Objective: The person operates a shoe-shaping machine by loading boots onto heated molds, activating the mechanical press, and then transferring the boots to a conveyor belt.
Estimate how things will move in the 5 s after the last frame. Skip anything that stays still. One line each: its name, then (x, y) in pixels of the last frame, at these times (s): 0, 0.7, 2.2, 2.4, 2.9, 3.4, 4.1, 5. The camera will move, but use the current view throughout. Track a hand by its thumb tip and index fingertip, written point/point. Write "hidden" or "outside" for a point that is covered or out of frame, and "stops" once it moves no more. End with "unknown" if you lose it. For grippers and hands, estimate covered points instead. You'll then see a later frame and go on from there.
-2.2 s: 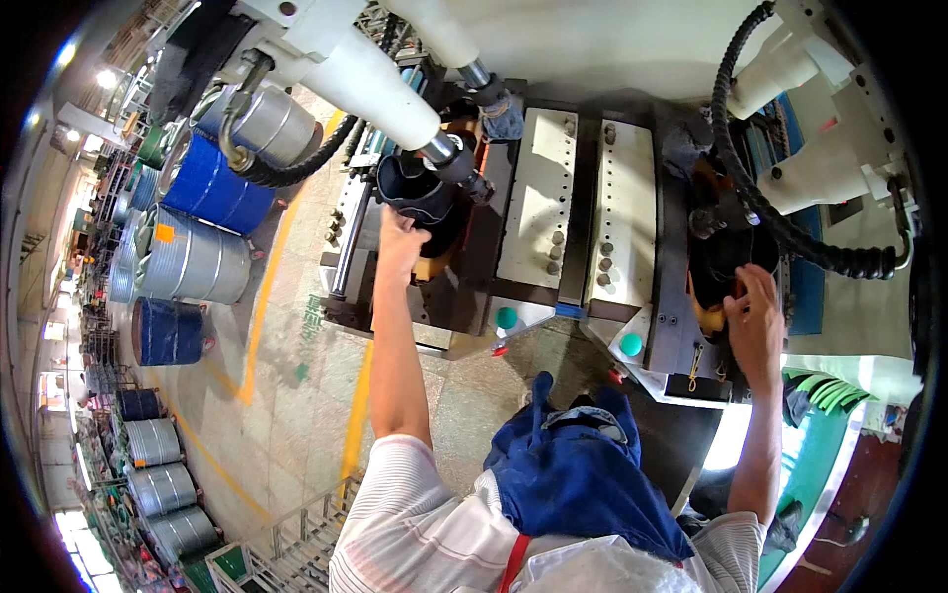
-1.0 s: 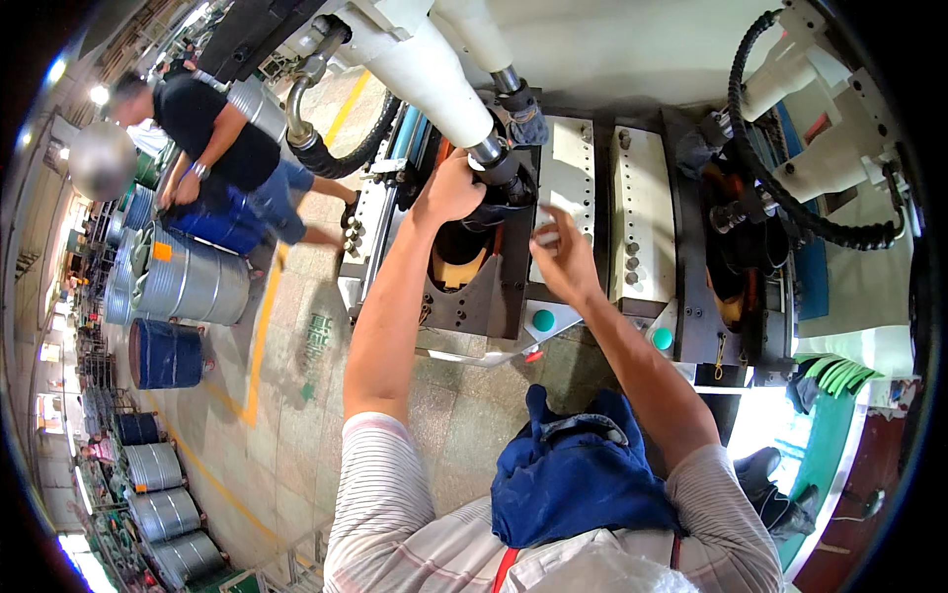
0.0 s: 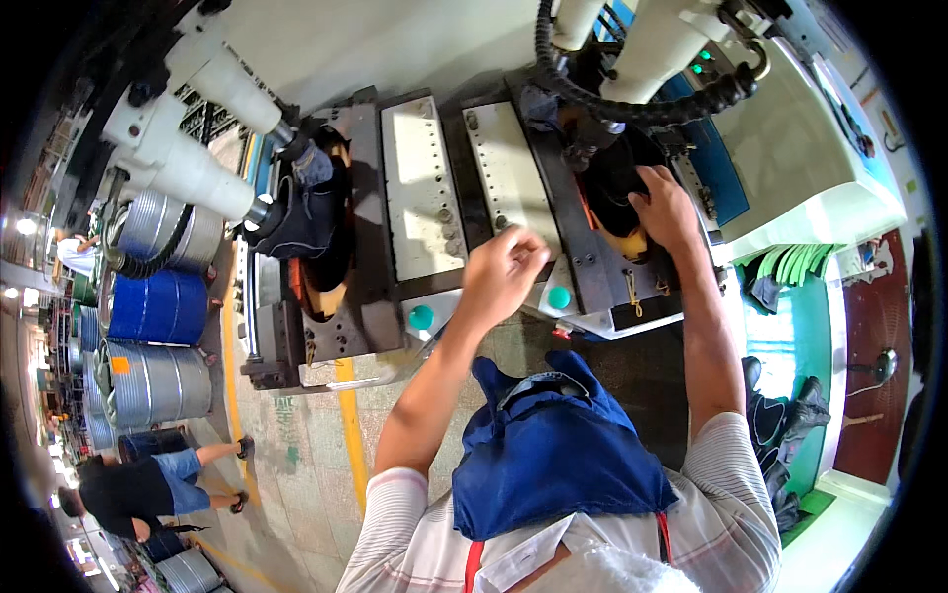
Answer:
left hand: (541, 250)/(533, 248) (535, 167)/(545, 184) (413, 423)/(414, 428) (461, 489)/(462, 492) (434, 443)/(438, 442) (465, 476)/(466, 480) (434, 435)/(438, 438) (446, 448)/(449, 453)
right hand: (635, 188)/(637, 166) (622, 174)/(613, 152) (501, 359)/(495, 353) (491, 371)/(484, 367) (506, 385)/(496, 374) (517, 367)/(511, 355) (398, 473)/(383, 464) outside

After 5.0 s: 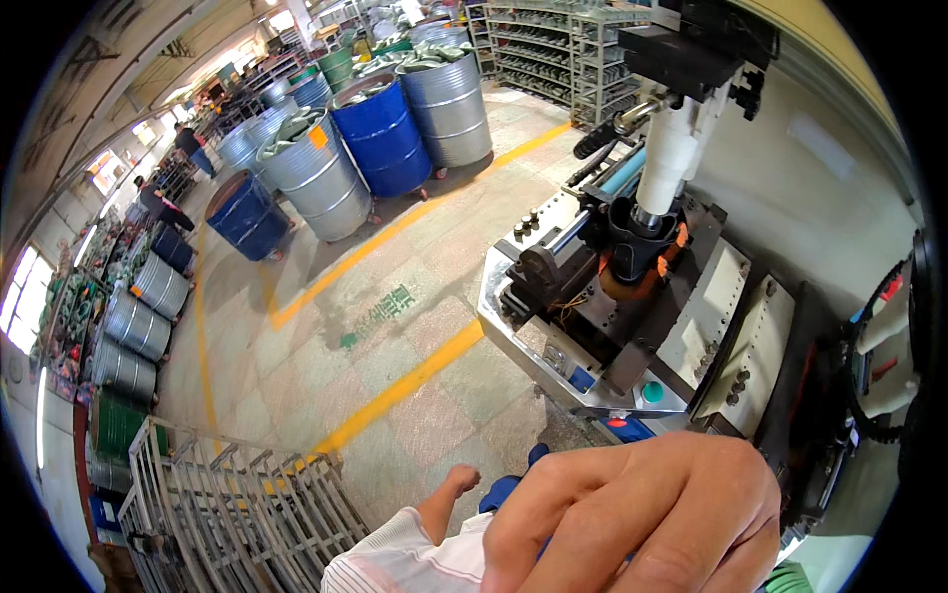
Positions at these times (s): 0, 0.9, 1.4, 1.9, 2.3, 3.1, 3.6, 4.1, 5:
black leather boot: (634, 245) (634, 245) (634, 245) (632, 262) (634, 267) (629, 270) (610, 259) (585, 247) (735, 539)
black leather boot: hidden (832, 395) (832, 395) (830, 408) (821, 408) (800, 409) (791, 436) (845, 525) hidden
left hand: (484, 474)/(483, 479) (420, 393)/(424, 398) (637, 305)/(628, 264) (610, 272)/(604, 244) (621, 279)/(609, 242) (611, 277)/(608, 254) (608, 246)/(598, 244) (566, 208)/(554, 229) (775, 538)/(795, 472)
right hand: outside (809, 460)/(816, 450) (808, 450)/(821, 441) (806, 421)/(821, 424) (799, 427)/(817, 429) (777, 418)/(786, 426) (812, 430)/(811, 433) unknown

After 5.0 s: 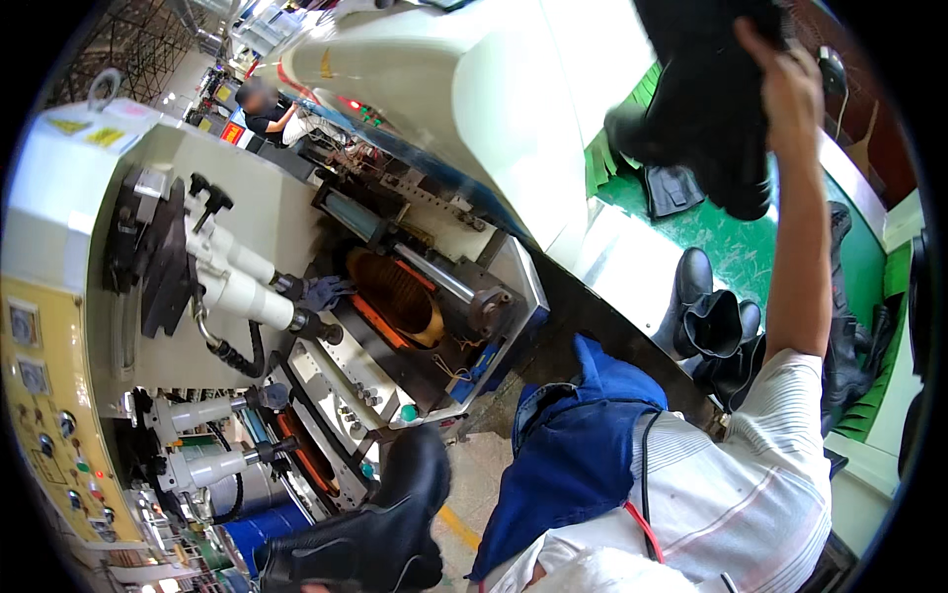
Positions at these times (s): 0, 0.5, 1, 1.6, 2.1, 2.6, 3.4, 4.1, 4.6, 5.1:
black leather boot: (363, 526) (582, 208) (579, 226) (589, 214) (568, 221) stops
black leather boot: (704, 96) (674, 184) (621, 245) (606, 248) stops
black leather boot: (670, 188) (670, 188) (670, 188) (670, 188) (661, 188) (692, 155) (739, 193) (732, 199) (731, 214) (731, 214)
black leather boot: (701, 308) (701, 308) (701, 308) (701, 308) (701, 308) (701, 308) (701, 308) (701, 308) (700, 301) (697, 289)
left hand: (317, 549)/(290, 524) (568, 197)/(565, 212) (570, 243)/(550, 237) (581, 236)/(574, 236) (578, 282)/(575, 264) (674, 223)/(676, 217) (715, 181)/(726, 175) (705, 289)/(700, 261) (688, 294)/(678, 296) (707, 327)/(701, 309)
right hand: (735, 37)/(733, 23) (666, 166)/(670, 168) (578, 272)/(593, 265) (700, 271)/(689, 266) (666, 217)/(664, 223) (696, 151)/(696, 169) (748, 233)/(749, 232) (746, 226)/(744, 231) (756, 259)/(760, 249) (721, 321)/(732, 307)

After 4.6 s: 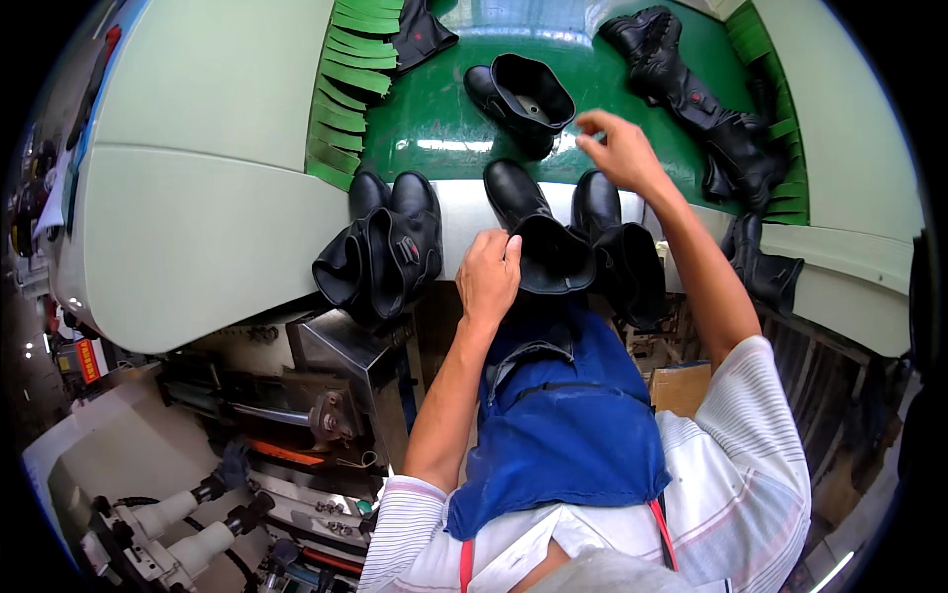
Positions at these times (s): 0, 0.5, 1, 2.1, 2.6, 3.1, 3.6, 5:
black leather boot: (521, 104) (521, 104) (527, 101) (742, 199) (727, 241) (718, 243) (718, 236) (710, 241)
black leather boot: (421, 33) (421, 33) (421, 33) (421, 33) (421, 33) (438, 3) outside (461, 195)
left hand: (518, 238)/(509, 243) (562, 258)/(545, 239) (607, 305)/(595, 267) (570, 241)/(535, 205) (531, 163)/(521, 148) (456, 52)/(438, 34) outside/(406, 0) (450, 208)/(446, 216)
right hand: (580, 141)/(580, 124) (575, 249)/(580, 223) (555, 122)/(560, 113) (759, 237)/(772, 243) (730, 307)/(734, 308) (734, 304)/(738, 303) (730, 295)/(732, 291) (727, 285)/(733, 281)

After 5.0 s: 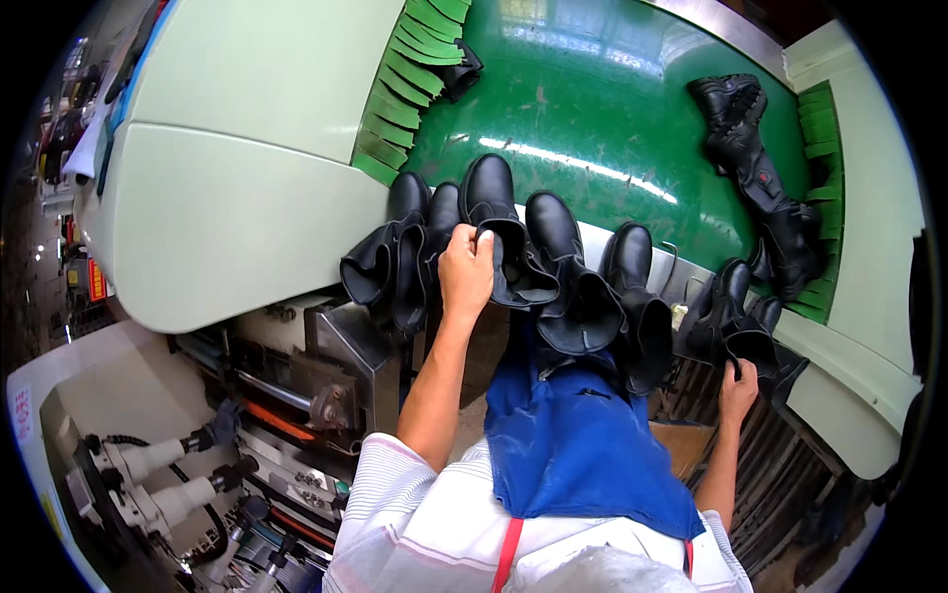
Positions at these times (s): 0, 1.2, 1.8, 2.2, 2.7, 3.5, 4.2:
black leather boot: (726, 319) (729, 310) (766, 277) (717, 277) (383, 525) (252, 453) (249, 477)
black leather boot: (501, 237) (469, 196) outside outside (301, 541) (308, 539) (299, 551)
left hand: (487, 234)/(481, 240) (468, 194)/(456, 213) outside outside (300, 560)/(309, 549) (332, 535)/(321, 547) (306, 536)/(302, 538)
right hand: (731, 363)/(737, 362) (735, 322)/(738, 328) (784, 230)/(789, 237) (813, 255)/(831, 210) (418, 554)/(388, 487) (273, 402)/(264, 377) (252, 406)/(231, 396)

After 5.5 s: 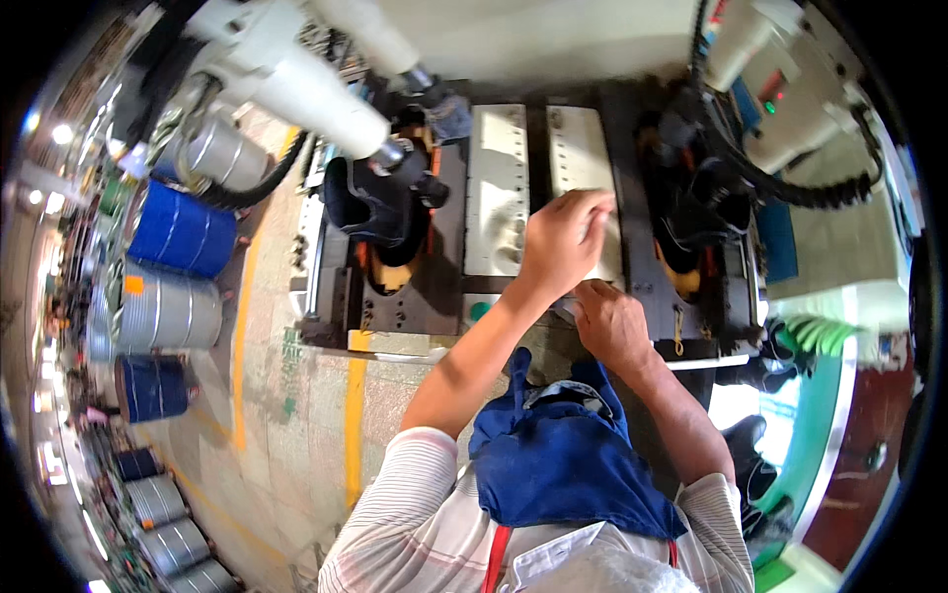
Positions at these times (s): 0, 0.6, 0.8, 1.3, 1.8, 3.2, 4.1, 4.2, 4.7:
black leather boot: (373, 200) (399, 212) (420, 218) (403, 214) (380, 191) hidden hidden hidden hidden
black leather boot: (745, 449) (745, 449) (745, 449) (745, 449) (745, 449) (745, 449) (745, 464) (745, 476) (732, 480)
black leather boot: (752, 482) (752, 482) (752, 482) (752, 482) (752, 482) (752, 482) (732, 505) (732, 510) (738, 515)
left hand: (599, 212)/(605, 196) (368, 211)/(364, 171) (407, 193)/(421, 161) (372, 196)/(355, 167) (329, 227)/(311, 216) (743, 482)/(744, 468) (748, 480)/(740, 467) (742, 496)/(736, 482) (796, 394)/(808, 390)
right hand: (583, 306)/(574, 285) (432, 242)/(430, 219) (452, 229)/(449, 214) (479, 309)/(481, 307) (581, 399)/(580, 392) (714, 503)/(730, 502) (734, 518)/(727, 518) (728, 521)/(722, 521) (709, 541)/(713, 541)

